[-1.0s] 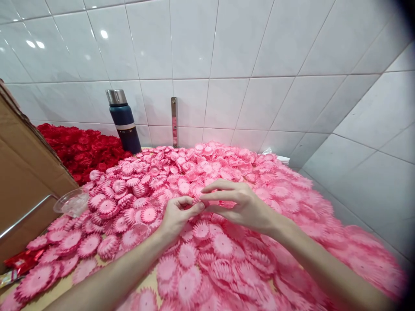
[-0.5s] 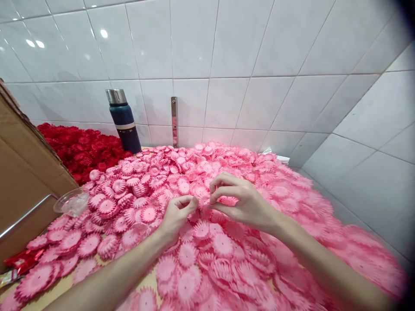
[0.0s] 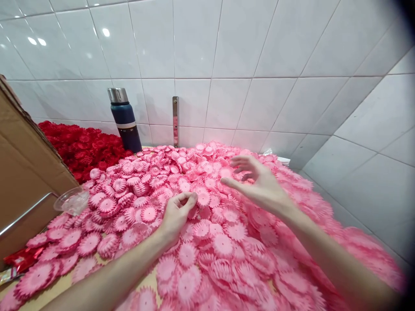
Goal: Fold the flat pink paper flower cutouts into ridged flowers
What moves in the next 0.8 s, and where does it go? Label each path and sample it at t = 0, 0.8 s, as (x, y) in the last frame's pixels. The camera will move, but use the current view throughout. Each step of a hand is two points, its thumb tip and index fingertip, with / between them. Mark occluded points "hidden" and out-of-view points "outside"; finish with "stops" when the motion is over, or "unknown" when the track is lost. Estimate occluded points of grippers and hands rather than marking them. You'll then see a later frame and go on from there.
pink paper flower cutout stack: (202, 197) (205, 205)
left hand: (199, 195)/(197, 207) (207, 204)/(205, 216)
right hand: (223, 181)/(228, 165) (209, 204)/(204, 196)

